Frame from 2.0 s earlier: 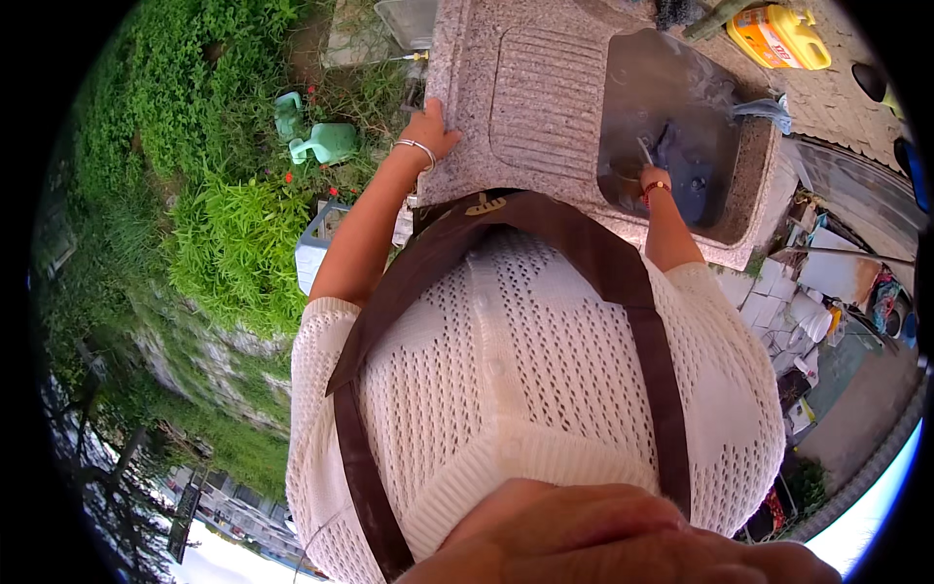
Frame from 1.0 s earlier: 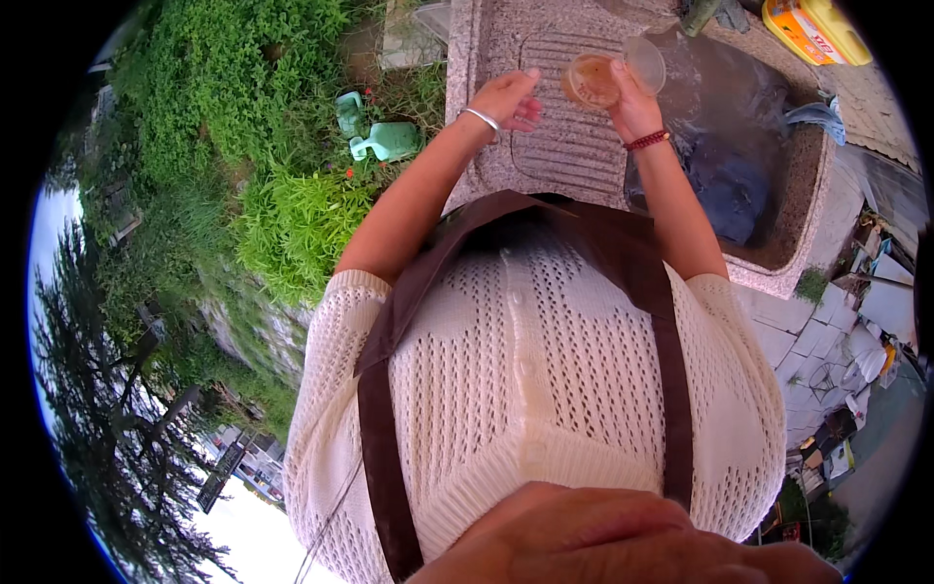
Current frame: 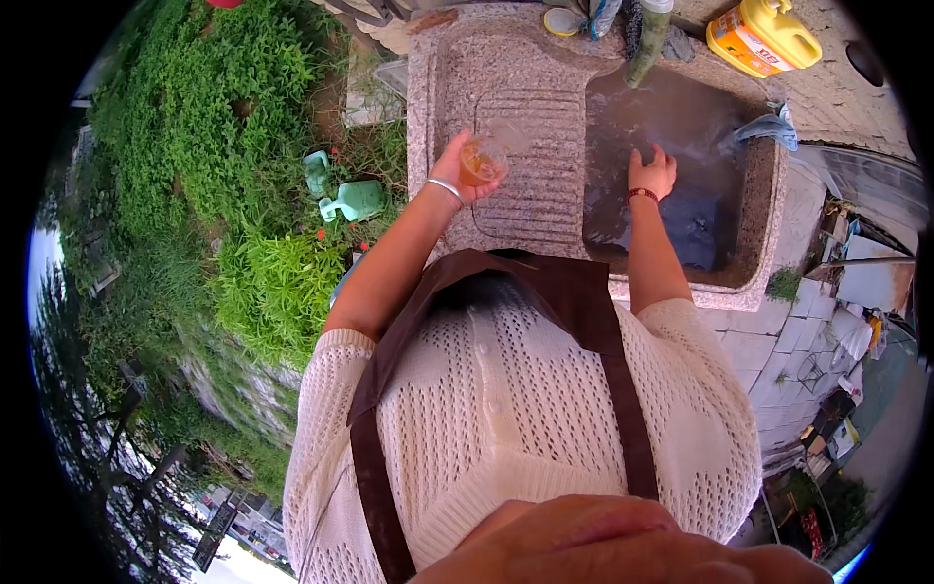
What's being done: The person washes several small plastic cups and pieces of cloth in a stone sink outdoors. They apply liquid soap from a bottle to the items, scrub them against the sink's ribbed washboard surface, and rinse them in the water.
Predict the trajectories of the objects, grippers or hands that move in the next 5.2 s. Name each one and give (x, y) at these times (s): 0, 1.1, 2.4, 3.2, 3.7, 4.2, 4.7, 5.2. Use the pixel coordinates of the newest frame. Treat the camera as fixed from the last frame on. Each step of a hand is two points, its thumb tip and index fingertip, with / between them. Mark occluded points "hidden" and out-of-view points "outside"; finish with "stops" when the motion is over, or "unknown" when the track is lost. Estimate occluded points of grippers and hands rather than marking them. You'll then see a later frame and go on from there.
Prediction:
small clear plastic cup with hinged lid: (480, 161) (528, 145) (489, 167) (705, 85) (722, 20) (705, 12) (704, 50) (568, 137)
pink and black cloth: hidden (556, 171) (624, 226) (680, 199) stops
left hand: (466, 124)/(495, 140) (524, 100)/(530, 106) (471, 135)/(494, 148) (691, 41)/(708, 65) outside/(736, 18) outside/(720, 5) (693, 21)/(718, 43) (551, 107)/(584, 122)
right hand: (634, 144)/(659, 141) (547, 170)/(543, 150) (632, 217)/(641, 216) (787, 43)/(788, 20) (773, 20)/outside (772, 24)/outside (825, 96)/(832, 90) (662, 47)/(671, 40)

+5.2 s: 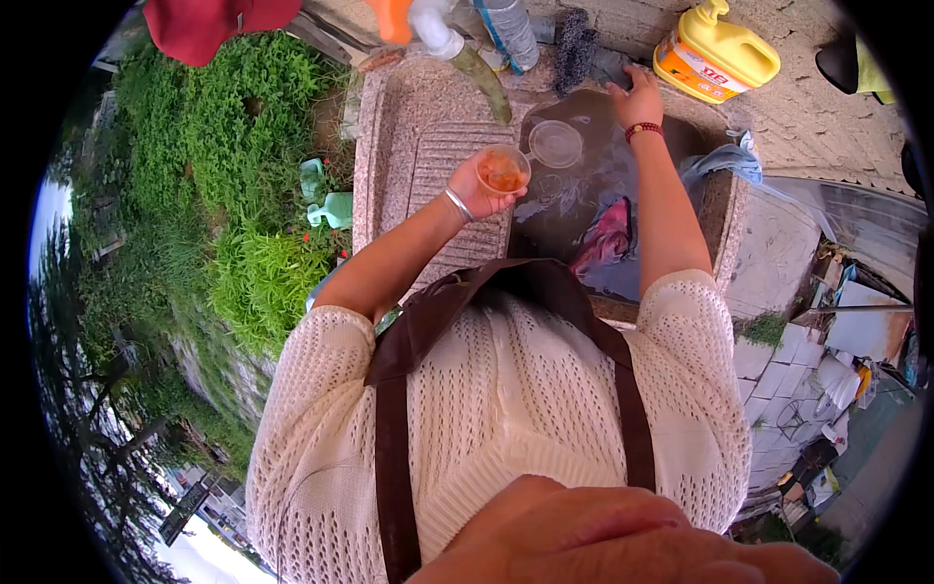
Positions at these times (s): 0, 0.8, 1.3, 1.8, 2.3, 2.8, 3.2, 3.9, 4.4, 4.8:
small clear plastic cup with hinged lid: (502, 171) (444, 178) (434, 183) (416, 168) (429, 170) (429, 166) (407, 177) (429, 183) (439, 167) (409, 187)
gray scouring cloth: (613, 70) (562, 131) (404, 213) (381, 215) (412, 216) (409, 210) (394, 217) (427, 212) (439, 193) (417, 200)
left hand: (487, 141)/(520, 155) (415, 156)/(447, 151) (413, 157)/(433, 150) (388, 148)/(403, 136) (405, 151)/(417, 139) (402, 140)/(430, 147) (382, 168)/(396, 151) (399, 152)/(415, 146) (427, 177)/(448, 181) (385, 159)/(420, 152)
right hand: (614, 76)/(624, 68) (620, 86)/(626, 85) (429, 229)/(430, 187) (413, 196)/(408, 185) (438, 195)/(422, 181) (421, 185)/(418, 165) (423, 185)/(416, 165) (442, 200)/(425, 172) (447, 169)/(438, 157) (414, 195)/(413, 174)

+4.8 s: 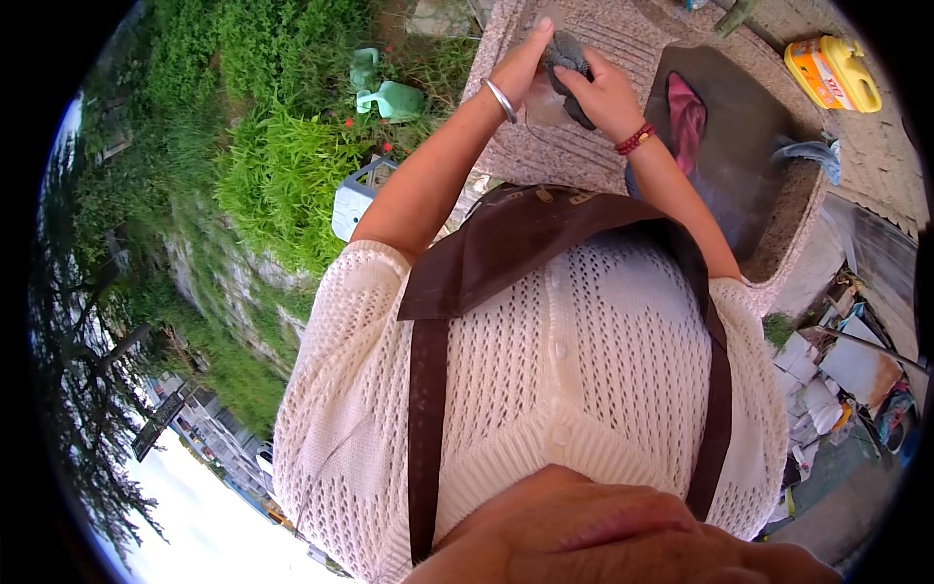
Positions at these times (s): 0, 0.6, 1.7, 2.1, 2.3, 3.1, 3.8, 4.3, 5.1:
small clear plastic cup with hinged lid: (552, 61) (545, 50) (609, 82) (605, 73) (572, 56) (624, 140) (662, 144) (666, 125) (624, 108)
gray scouring cloth: (569, 73) (571, 57) (602, 93) (638, 92) (680, 126) (655, 154) (637, 174) (640, 170) (647, 162)
left hand: (542, 23)/(570, 34) (533, 28)/(562, 42) (625, 41)/(628, 61) (613, 31)/(629, 54) (576, 24)/(586, 47) (638, 67)/(602, 75) (608, 103)/(599, 116) (643, 115)/(634, 125) (621, 93)/(634, 89)
right hand: (561, 69)/(559, 51) (588, 67)/(582, 42) (607, 98)/(604, 79) (666, 77)/(649, 67) (714, 115)/(705, 108) (629, 156)/(655, 125) (683, 161)/(686, 170) (650, 153)/(656, 151) (663, 152)/(656, 151)

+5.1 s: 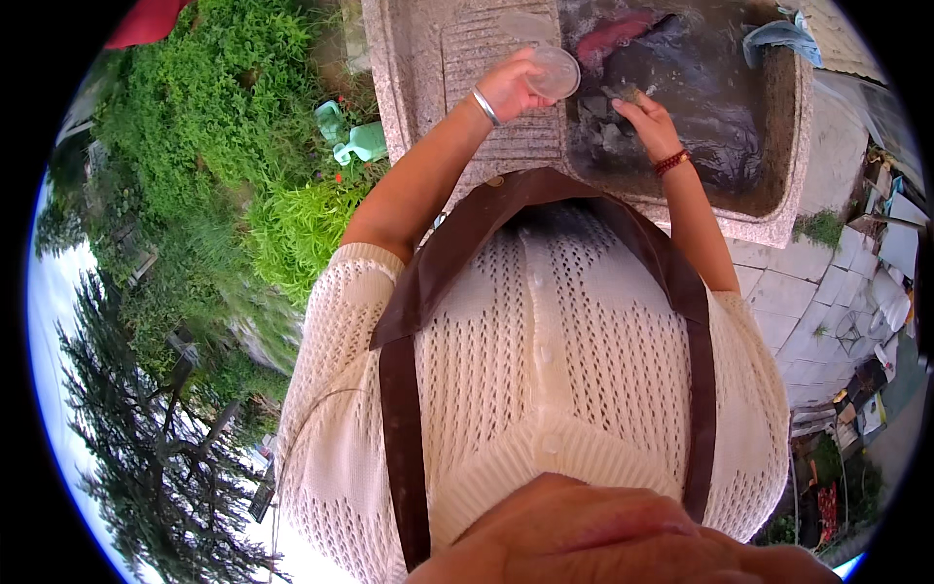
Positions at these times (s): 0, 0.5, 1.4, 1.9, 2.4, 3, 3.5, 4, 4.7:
small clear plastic cup with hinged lid: (552, 73) (546, 69) (519, 58) (516, 63) (533, 76) (548, 48) (568, 49) (557, 48) (545, 50)
gray scouring cloth: (610, 111) (553, 78) (572, 81) (582, 82) (540, 62) (572, 53) (602, 47) (638, 109) (563, 38)
left hand: (539, 61)/(554, 48) (537, 37)/(556, 48) (492, 25)/(527, 36) (494, 31)/(531, 42) (516, 37)/(538, 53) (548, 30)/(536, 23) (571, 42)/(579, 44) (538, 37)/(548, 36) (560, 43)/(563, 50)
right hand: (615, 97)/(612, 98) (551, 79)/(550, 76) (650, 114)/(661, 100) (586, 60)/(599, 77) (548, 70)/(545, 66) (569, 50)/(563, 36) (607, 22)/(596, 19) (638, 103)/(662, 103) (562, 6)/(546, 19)

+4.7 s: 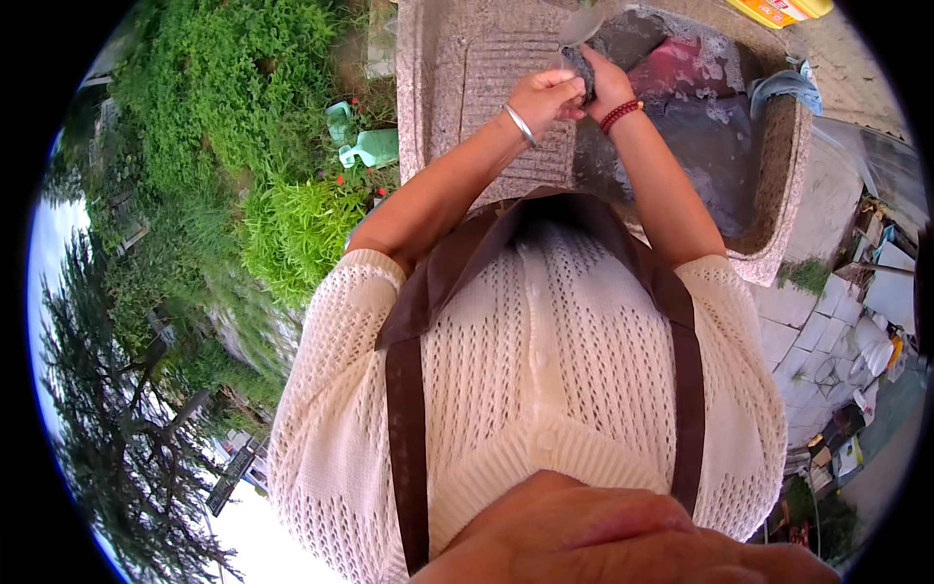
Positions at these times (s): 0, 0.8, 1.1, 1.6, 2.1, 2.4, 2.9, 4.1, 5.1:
small clear plastic cup with hinged lid: (562, 82) (601, 74) (615, 96) (628, 100) (618, 83) (600, 61) (583, 35) (630, 31) (619, 25)
gray scouring cloth: (579, 72) (630, 74) (637, 70) hidden hidden hidden hidden hidden hidden
left hand: (577, 76)/(579, 83) (588, 46)/(601, 61) (622, 73)/(635, 92) (631, 120)/(618, 118) (611, 118)/(616, 104) (572, 48)/(605, 51) outside/(589, 7) outside/(639, 13) (608, 7)/(635, 22)
right hand: (584, 41)/(567, 52) (614, 69)/(611, 64) (633, 73)/(636, 69) (647, 110)/(641, 108) (628, 91)/(627, 85) (615, 73)/(615, 68) (640, 26)/outside unknown

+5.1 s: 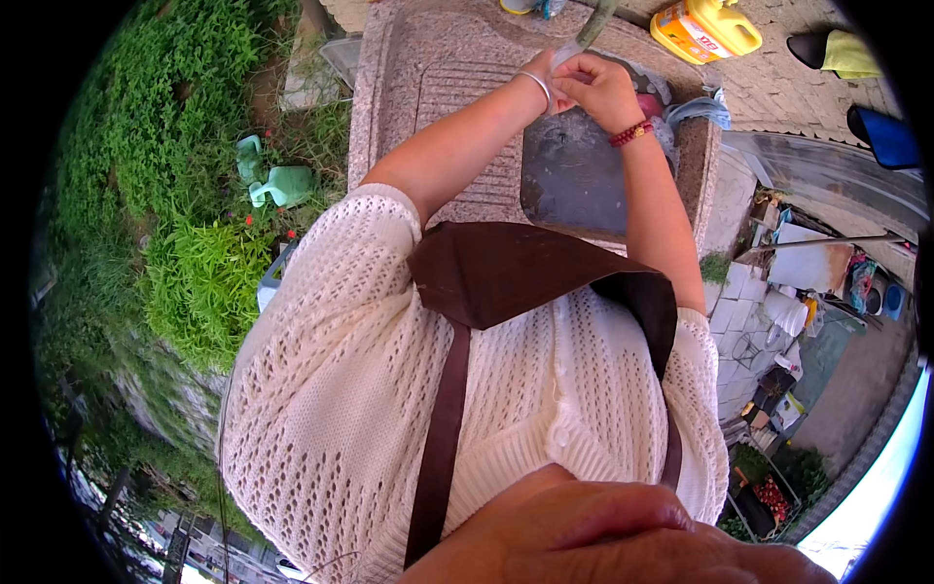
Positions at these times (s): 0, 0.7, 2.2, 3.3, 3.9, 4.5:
small clear plastic cup with hinged lid: (566, 61) (565, 65) (559, 93) (535, 78) (551, 74) (552, 76)
left hand: (553, 43)/(575, 58) (555, 36)/(577, 50) (546, 62)/(574, 78) (566, 55)/(536, 48) (543, 38)/(569, 59) (540, 38)/(556, 51)
right hand: (559, 78)/(563, 74) (593, 60)/(596, 64) (579, 90)/(583, 88) (534, 119)/(537, 115) (583, 88)/(588, 79) (579, 104)/(586, 96)

